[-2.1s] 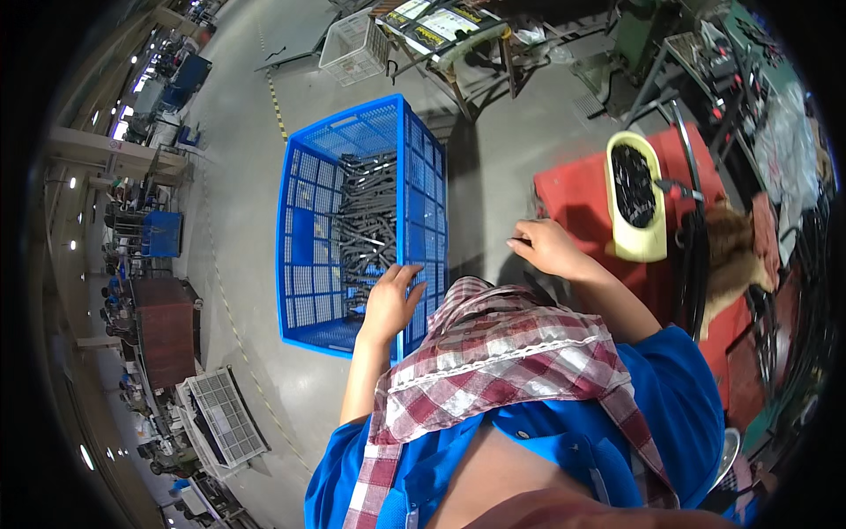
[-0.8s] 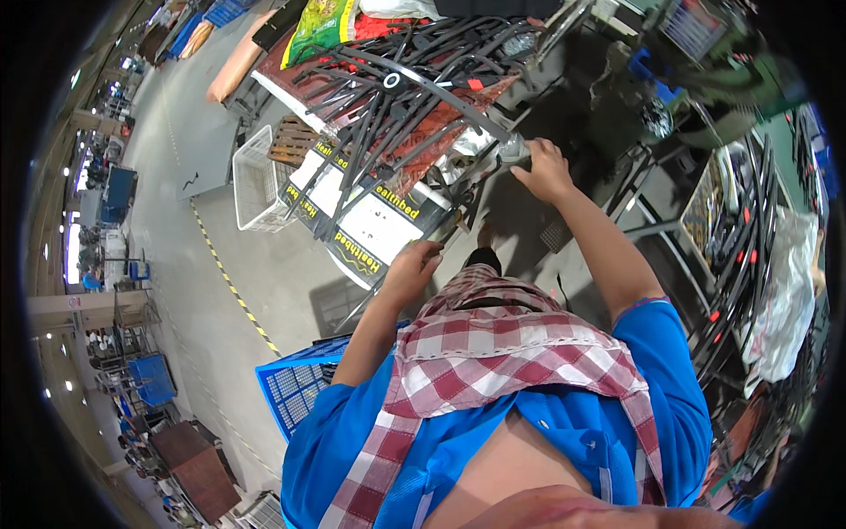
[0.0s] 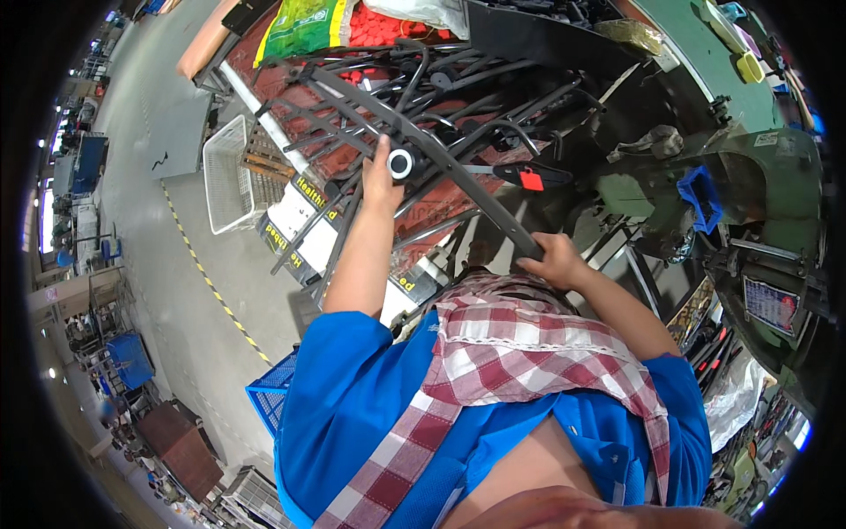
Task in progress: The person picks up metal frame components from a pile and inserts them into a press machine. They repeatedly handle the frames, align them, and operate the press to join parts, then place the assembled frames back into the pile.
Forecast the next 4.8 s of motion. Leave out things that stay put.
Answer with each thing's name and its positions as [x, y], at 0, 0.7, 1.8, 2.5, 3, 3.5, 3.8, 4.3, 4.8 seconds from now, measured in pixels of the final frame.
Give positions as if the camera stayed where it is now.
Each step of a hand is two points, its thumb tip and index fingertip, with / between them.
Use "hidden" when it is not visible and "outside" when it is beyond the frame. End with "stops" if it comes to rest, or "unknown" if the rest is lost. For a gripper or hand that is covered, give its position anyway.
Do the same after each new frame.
black tube frame with white-ringed socket: [416, 143] [452, 132] [519, 172] [498, 189] [466, 158] [492, 192] [484, 197] [551, 255] [577, 278]
left hand: [384, 140]/[386, 140] [426, 180]/[419, 164] [465, 214]/[436, 186] [427, 112]/[427, 118] [364, 103]/[356, 120] [474, 140]/[466, 132] [453, 144]/[440, 127] [521, 186]/[510, 158] [544, 200]/[535, 170]
right hand: [522, 265]/[529, 252] [591, 298]/[602, 294] [608, 244]/[620, 243] [605, 256]/[622, 236] [628, 315]/[616, 320] [615, 251]/[605, 247] [616, 237]/[611, 236] [619, 240]/[609, 246] [621, 245]/[609, 250]

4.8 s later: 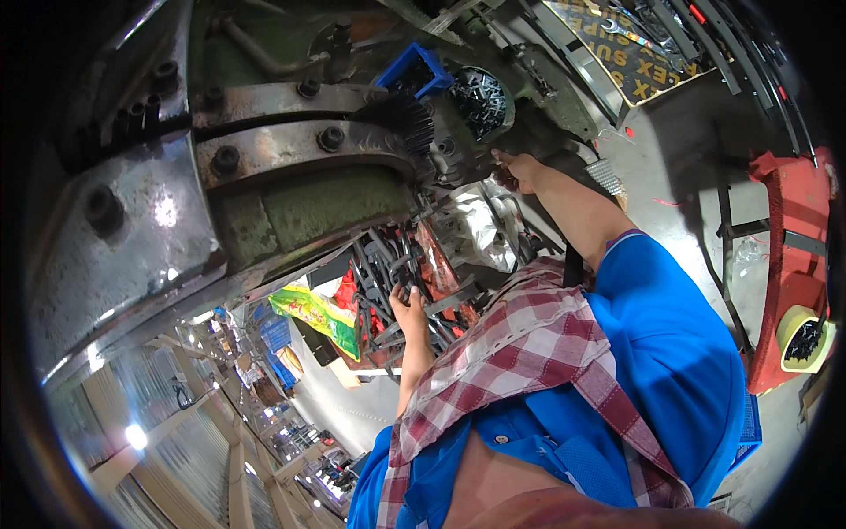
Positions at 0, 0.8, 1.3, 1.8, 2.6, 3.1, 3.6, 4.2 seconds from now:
black tube frame with white-ringed socket: [439, 309] [411, 313] stops
long hex key: hidden hidden hidden [590, 153] [499, 218] [499, 215] [501, 210] [504, 202]
left hand: [413, 288]/[398, 284] [448, 250]/[429, 242] [464, 253]/[444, 246] [536, 217]/[521, 186] [489, 221]/[506, 236] [504, 215]/[517, 213] stops
right hand: [491, 151]/[496, 170] [644, 36]/[646, 30] [645, 32]/[644, 26] [608, 161]/[598, 152] [485, 198]/[473, 194] [479, 187]/[475, 185] [482, 185]/[478, 181] [486, 175]/[484, 169]

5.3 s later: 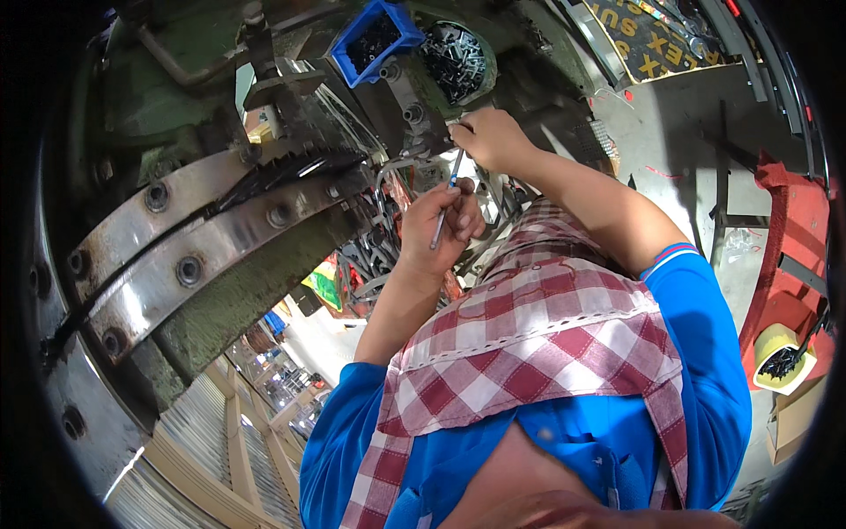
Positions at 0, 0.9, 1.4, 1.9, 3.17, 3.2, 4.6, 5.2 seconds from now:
long hex key: [449, 192] [474, 185] [715, 79] hidden hidden hidden hidden hidden
silver open-ended wrench: [659, 15] [659, 15] [645, 5] [633, 51] [510, 181] [510, 180] [508, 150] [642, 56]
left hand: [450, 183]/[472, 188] [461, 175]/[462, 163] [461, 154]/[457, 142] [461, 157]/[457, 142] [457, 172]/[458, 158] [457, 171]/[459, 155] [440, 161]/[447, 150] [456, 169]/[452, 153]
right hand: [455, 134]/[470, 142] [472, 127]/[470, 110] [662, 26]/[663, 23] [624, 56]/[631, 48] [507, 187]/[507, 184] [507, 187]/[507, 185] [508, 151]/[505, 147] [623, 64]/[632, 66]

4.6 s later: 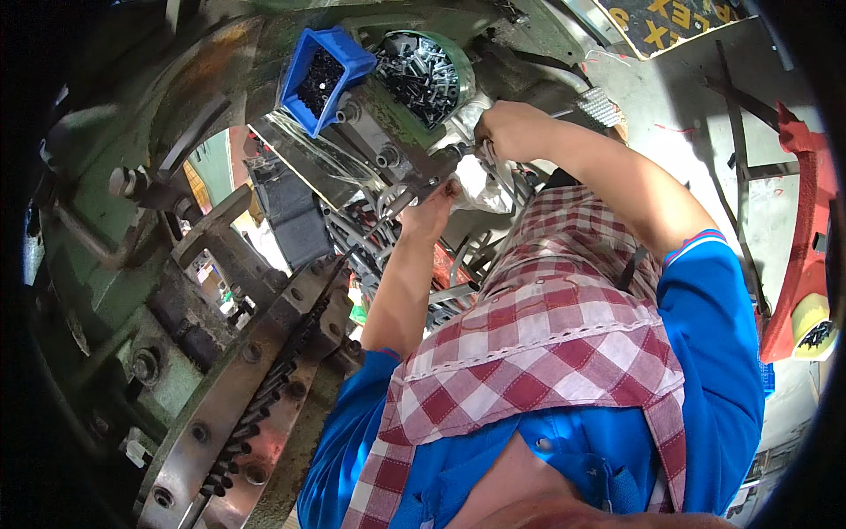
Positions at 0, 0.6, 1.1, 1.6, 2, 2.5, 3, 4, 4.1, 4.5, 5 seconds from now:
silver open-ended wrench: [489, 153] [601, 22] outside [526, 148] [520, 203] [510, 165] [475, 168] [473, 145] [477, 134] outside hidden
left hand: [433, 172]/[438, 159] [451, 176]/[444, 160] [448, 174]/[441, 158] [502, 185]/[507, 187] [495, 216]/[493, 211] [443, 185]/[439, 170] [446, 182]/[436, 162] [480, 115]/[503, 97] [487, 111]/[500, 86] [479, 161]/[488, 148] [460, 206]/[468, 189]
right hand: [495, 149]/[492, 144] [589, 31]/[599, 30] outside [522, 163]/[523, 156] [548, 204]/[541, 187] [525, 185]/[525, 180] [485, 180]/[500, 178] [497, 153]/[503, 151] [496, 135]/[496, 131] unknown

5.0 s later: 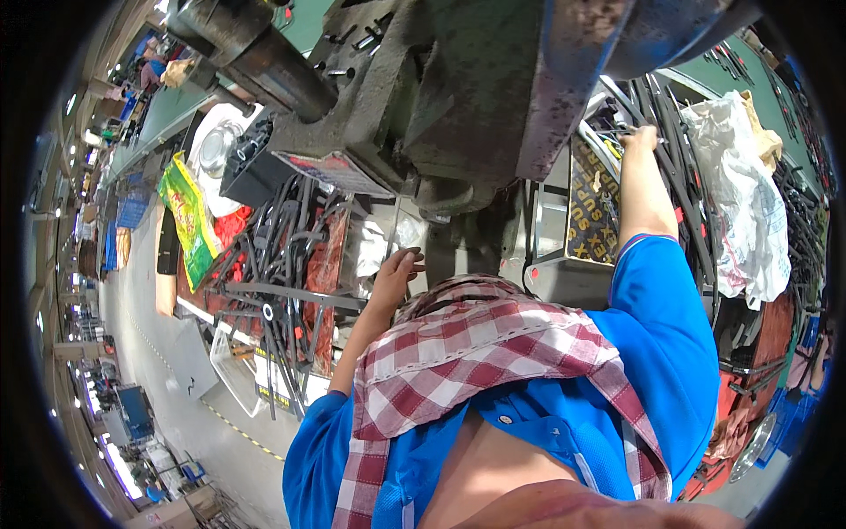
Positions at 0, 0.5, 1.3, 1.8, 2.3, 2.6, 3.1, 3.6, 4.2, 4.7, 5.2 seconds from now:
black tube frame with white-ringed socket: [284, 295] [284, 295] [247, 275] [241, 278] [239, 306] [203, 280] stops
black hinged tube frame: hidden hidden [302, 240] [302, 240] [302, 240] [302, 240] [286, 259] [248, 221] [221, 228] [266, 269] [258, 275]
left hand: [409, 256]/[419, 252] [417, 258]/[420, 255] [310, 283]/[297, 279] [289, 297]/[283, 295] [288, 340]/[276, 331] [269, 297]/[263, 289] [312, 272]/[303, 267] [255, 197]/[257, 199] [189, 200]/[194, 202] [214, 268]/[225, 266] [235, 201]/[219, 195]
right hand: [646, 127]/[640, 122] [615, 116]/[611, 114] [461, 207]/[460, 194] [460, 116]/[466, 110] [469, 111]/[477, 104] [460, 113]/[468, 109] [489, 136]/[502, 139] [472, 204]/[479, 194] [443, 184]/[453, 180] [456, 233]/[463, 238] [434, 265]/[439, 263]

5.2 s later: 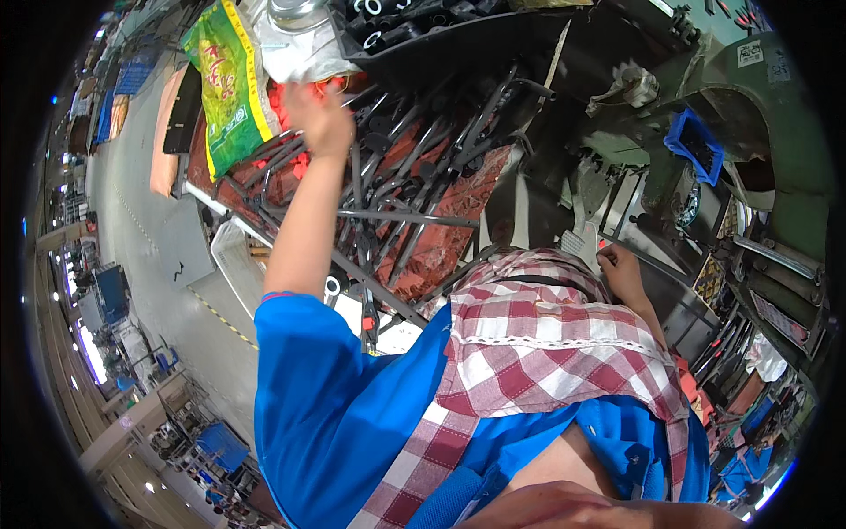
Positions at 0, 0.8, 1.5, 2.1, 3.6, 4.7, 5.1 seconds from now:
black plastic socket with white ring: hidden [400, 1] outside [643, 337] [654, 355] [669, 341] [686, 342]
left hand: [336, 87]/[308, 72] [408, 12]/[397, 4] outside [669, 295]/[662, 274] [685, 380]/[697, 315] [684, 337]/[683, 299] [700, 337]/[701, 303]
right hand: [600, 258]/[602, 256] [605, 308]/[609, 304] [628, 304]/[630, 303] [649, 377]/[639, 333] [665, 333]/[631, 340] [770, 315]/[773, 318] [763, 298]/[757, 302]

